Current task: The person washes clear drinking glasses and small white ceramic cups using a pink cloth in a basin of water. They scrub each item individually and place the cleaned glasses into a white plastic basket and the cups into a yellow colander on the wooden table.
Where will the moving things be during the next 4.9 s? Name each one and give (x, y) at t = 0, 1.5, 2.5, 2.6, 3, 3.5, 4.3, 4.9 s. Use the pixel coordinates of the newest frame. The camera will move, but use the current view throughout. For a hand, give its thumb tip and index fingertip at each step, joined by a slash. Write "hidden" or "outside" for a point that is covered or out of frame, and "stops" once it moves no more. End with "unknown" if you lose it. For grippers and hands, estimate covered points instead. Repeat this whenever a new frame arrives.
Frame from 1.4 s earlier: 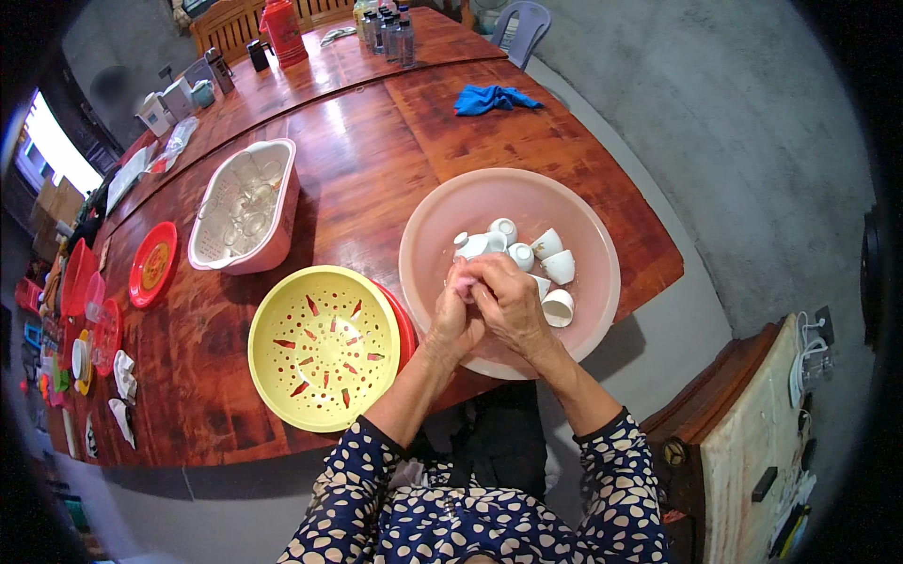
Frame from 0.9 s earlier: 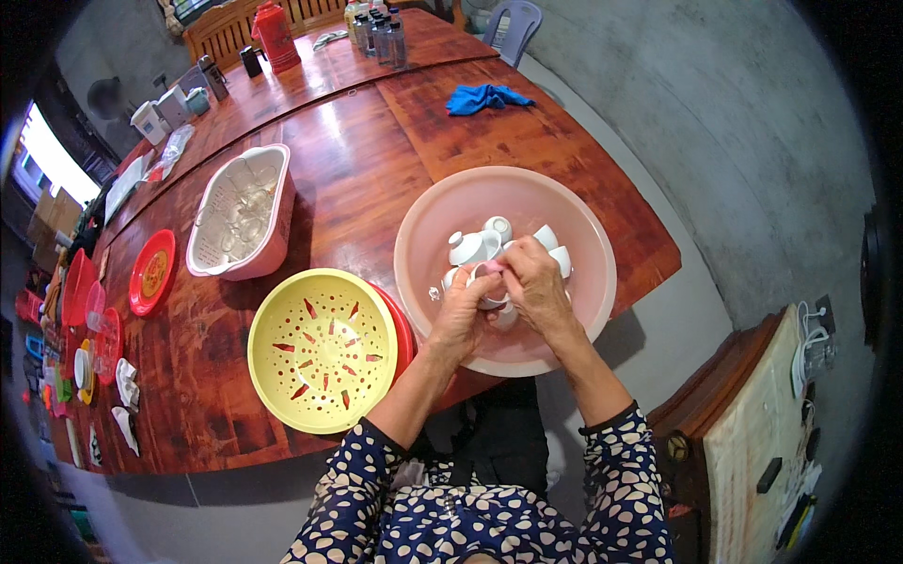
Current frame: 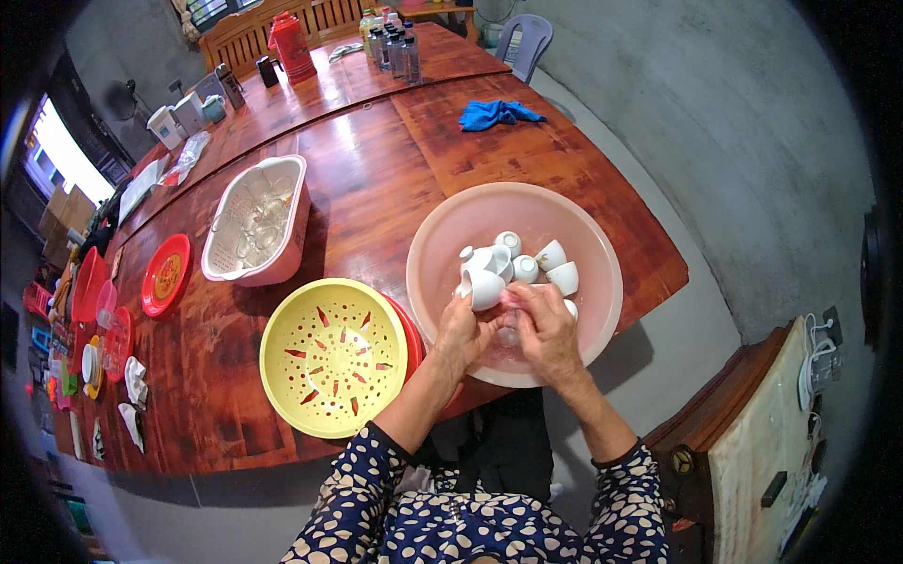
small white ceramic cup: (483, 289) (496, 295) (517, 296) (518, 295) (497, 274) (508, 296) (330, 328) (322, 332)
small pink cloth: (508, 298) (520, 307) (535, 283) (529, 272) hidden hidden (503, 350) (507, 345)
left hand: (477, 278)/(497, 276) (494, 285)/(495, 278) (539, 318)/(511, 276) (540, 316)/(509, 272) (523, 286)/(491, 263) (536, 316)/(493, 273) (358, 343)/(318, 315) (402, 331)/(379, 301)
right hand: (519, 311)/(512, 289) (522, 303)/(506, 296) (543, 276)/(534, 268) (546, 275)/(526, 268) (510, 304)/(491, 297) (540, 286)/(508, 273) (524, 327)/(517, 325) (515, 359)/(522, 357)

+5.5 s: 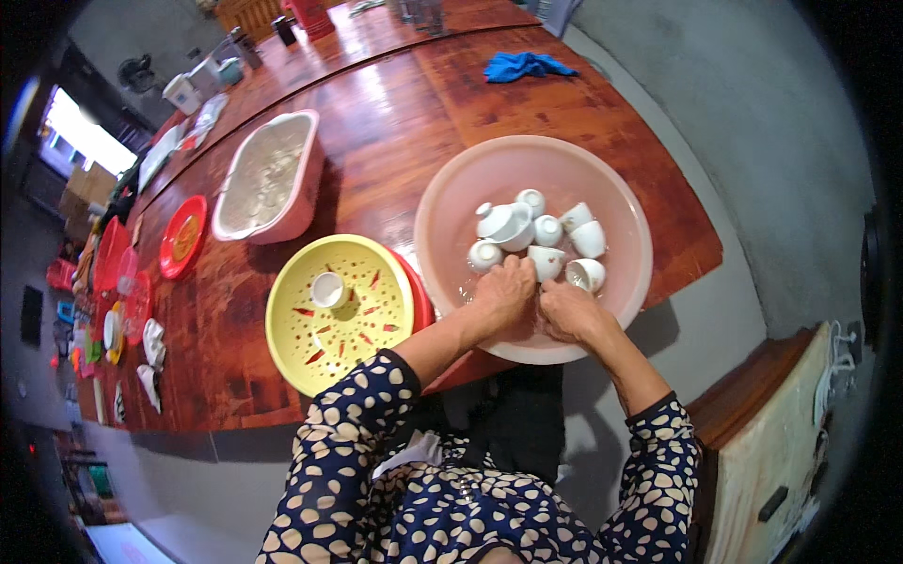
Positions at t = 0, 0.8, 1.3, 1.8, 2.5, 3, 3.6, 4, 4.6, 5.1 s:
small white ceramic cup: (531, 279) (531, 273) (526, 270) (517, 255) (510, 256) (493, 236) (498, 239) (515, 248) (521, 253) (503, 244)
small pink cloth: (546, 298) (535, 242) (530, 246) (537, 238) (527, 265) (519, 258) (511, 250) (520, 221) (532, 226) (519, 258)
left hand: (522, 283)/(519, 274) (554, 289)/(530, 251) (549, 283)/(527, 250) (507, 237)/(525, 236) (500, 239)/(511, 239) (478, 230)/(483, 224) (489, 233)/(493, 230) (507, 242)/(513, 242) (512, 247)/(517, 245) (489, 239)/(492, 233)
right hand: (544, 314)/(549, 308) (537, 245)/(538, 238) (533, 258)/(535, 246) (538, 258)/(535, 241) (527, 284)/(521, 269) (522, 321)/(519, 311) (515, 266)/(515, 248) (528, 215)/(519, 208) (535, 230)/(532, 216) (518, 274)/(526, 257)

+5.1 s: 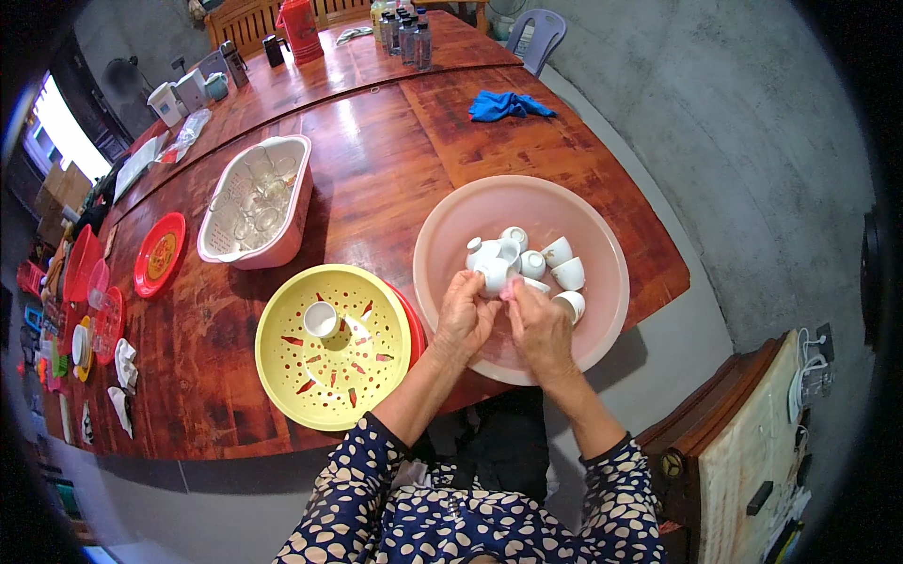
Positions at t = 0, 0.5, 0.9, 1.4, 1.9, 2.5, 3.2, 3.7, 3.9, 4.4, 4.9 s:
small white ceramic cup: (492, 276) (489, 276) (491, 278) (495, 284) (504, 279) (497, 295) (506, 311) (495, 309) (493, 326) (496, 327) (521, 333)
small pink cloth: (509, 289) (509, 327) (498, 286) (506, 279) (499, 288) (502, 283) (525, 298) (501, 378) (501, 395) (522, 357) (530, 306)
left hand: (479, 271)/(482, 266) (474, 258)/(485, 251) (478, 262)/(493, 258) (484, 265)/(493, 259) (520, 296)/(509, 276) (524, 300)/(516, 282) (521, 323)/(514, 307) (504, 311)/(496, 298) (503, 329)/(493, 316) (509, 335)/(496, 326) (529, 353)/(516, 343)
right hand: (509, 304)/(516, 288) (507, 333)/(510, 317) (504, 289)/(507, 274) (511, 291)/(510, 271) (515, 291)/(511, 276) (512, 295)/(509, 279) (525, 298)/(516, 300) (497, 377)/(506, 375) (499, 395)/(508, 393) (528, 365)/(520, 350) (539, 317)/(537, 300)

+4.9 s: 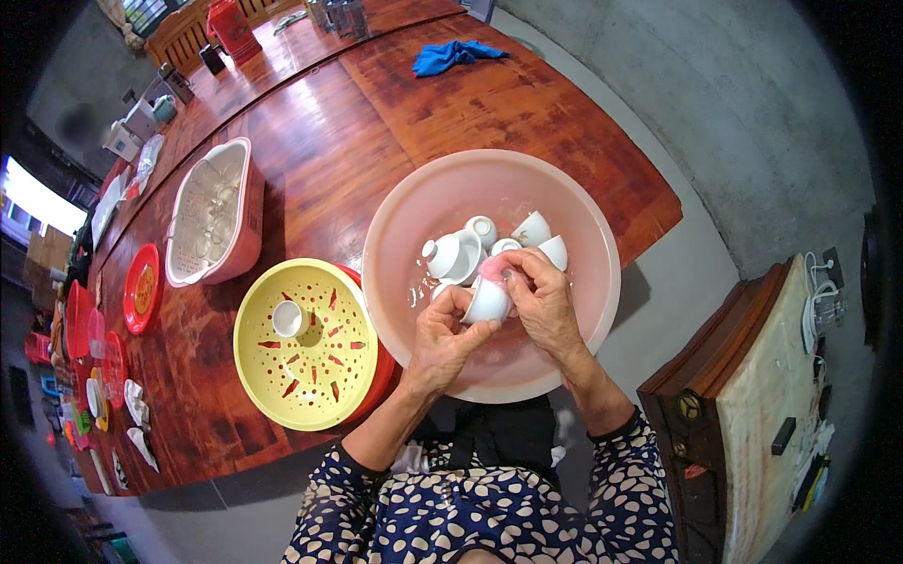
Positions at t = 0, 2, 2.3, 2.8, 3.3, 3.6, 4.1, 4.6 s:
small white ceramic cup: (487, 300) (446, 289) (463, 292) (476, 302) (488, 294) (471, 276) (454, 283) (453, 288)
small pink cloth: (494, 268) (484, 349) (485, 285) (483, 275) (487, 259) (492, 246) (473, 289) (466, 303)
left hand: (500, 322)/(483, 312) (448, 292)/(441, 289) (472, 304)/(468, 296) (485, 311)/(480, 304) (488, 310)/(484, 298) (460, 280)/(464, 257) (451, 282)/(455, 252) (433, 277)/(456, 257)
right hand: (506, 278)/(500, 261) (491, 344)/(479, 336) (508, 320)/(490, 292) (497, 264)/(485, 249) (496, 266)/(482, 253) (507, 258)/(490, 241) (487, 303)/(476, 280) (480, 302)/(471, 283)

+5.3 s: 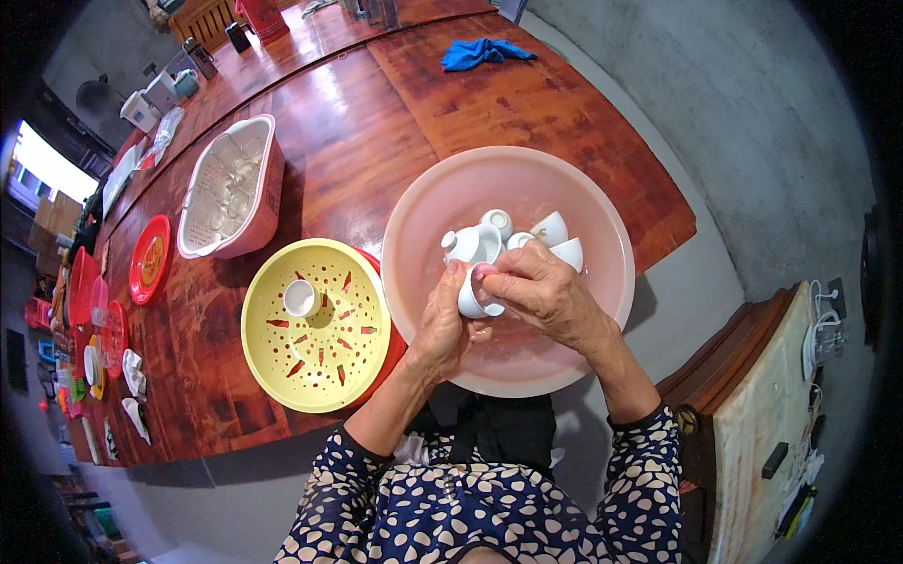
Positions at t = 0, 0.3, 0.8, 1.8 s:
small pink cloth: (484, 279) (488, 297) hidden hidden
left hand: (449, 257)/(488, 272) (460, 262)/(492, 278) (461, 268)/(487, 280) (461, 272)/(477, 271)
right hand: (496, 297)/(492, 285) (497, 316)/(494, 309) (495, 313)/(488, 304) (491, 302)/(494, 299)

